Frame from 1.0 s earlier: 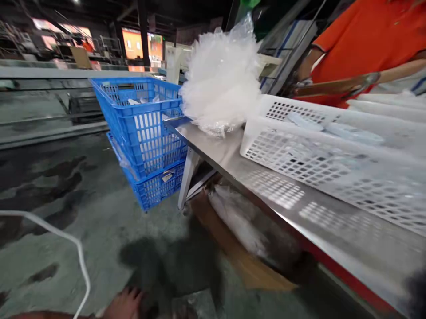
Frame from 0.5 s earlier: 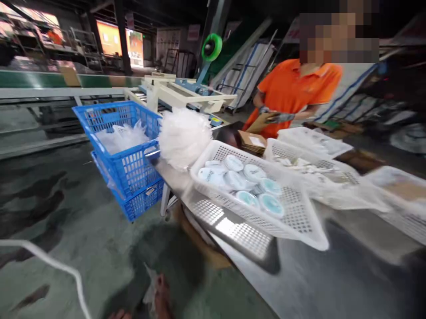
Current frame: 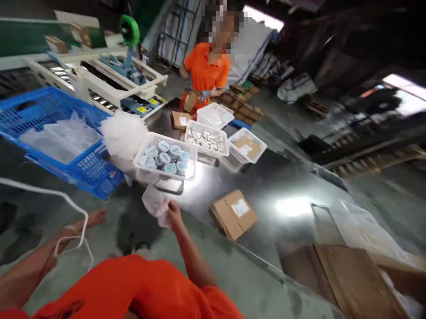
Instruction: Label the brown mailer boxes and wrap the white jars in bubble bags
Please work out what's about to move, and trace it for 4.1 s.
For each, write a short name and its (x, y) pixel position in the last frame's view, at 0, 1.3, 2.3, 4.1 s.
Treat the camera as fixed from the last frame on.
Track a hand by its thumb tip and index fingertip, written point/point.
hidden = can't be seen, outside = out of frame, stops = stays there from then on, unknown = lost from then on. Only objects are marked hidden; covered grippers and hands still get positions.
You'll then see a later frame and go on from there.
white perforated basket of jars: (166, 159) (166, 159) (171, 161) (214, 162)
clear bubble bag: (156, 205) (174, 146) (172, 149) (169, 155)
right hand: (162, 207)/(164, 207) (183, 146)/(184, 149) (197, 182)/(199, 182) (210, 178)/(216, 179)

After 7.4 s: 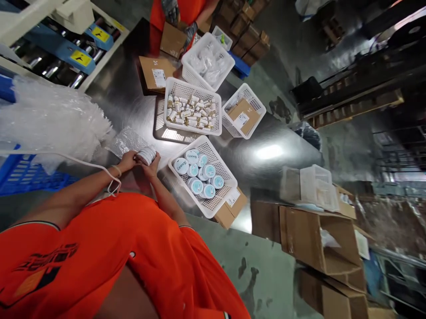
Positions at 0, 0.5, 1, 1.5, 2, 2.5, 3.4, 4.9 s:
clear bubble bag: (130, 144) (135, 140) (134, 141) (144, 145) (147, 123) (146, 122) (148, 119) (148, 119)
stack of white jars: (146, 156) (144, 154) (144, 153) (144, 143) (147, 123) (149, 120) stops
left hand: (137, 161)/(139, 159) (137, 159)/(145, 151) (137, 159)/(146, 151) (135, 142)/(144, 125) (125, 136)/(133, 127) (83, 135)/(77, 125) (83, 141)/(62, 122) (79, 141)/(74, 133)
right hand: (140, 159)/(153, 151) (141, 157)/(152, 147) (140, 157)/(149, 146) (134, 154)/(158, 142) (142, 114)/(144, 116) (135, 121)/(138, 119) (79, 119)/(73, 121) (86, 106)/(79, 108)

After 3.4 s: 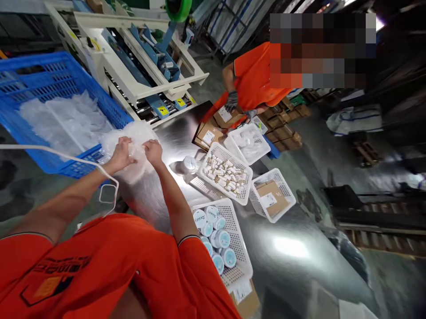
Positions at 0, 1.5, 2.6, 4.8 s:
clear bubble bag: hidden (145, 139) (177, 161) hidden
left hand: (136, 160)/(133, 143) (135, 160)/(136, 152) (124, 153)/(120, 146) unknown
right hand: (144, 145)/(140, 145) (155, 140)/(150, 139) (196, 148)/(196, 152) (196, 214)/(211, 214)

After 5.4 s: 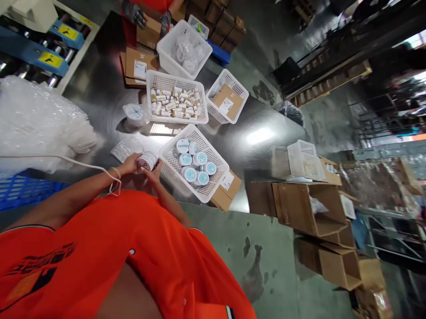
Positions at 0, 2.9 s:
clear bubble bag: (129, 149) (125, 120)
stack of white jars: (147, 161) (126, 118)
left hand: (141, 166)/(144, 159) (20, 138)/(28, 133)
right hand: (141, 168)/(154, 157) (109, 121)/(110, 119)

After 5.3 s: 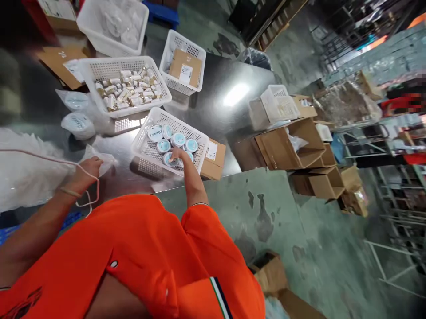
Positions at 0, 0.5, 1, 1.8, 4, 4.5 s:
stack of white jars: hidden (160, 149) (149, 141) hidden (122, 179) (122, 165)
left hand: (95, 167)/(103, 167) (89, 160)/(94, 151) (91, 164)/(93, 147) (102, 167)/(110, 153) (98, 171)/(106, 159) unknown

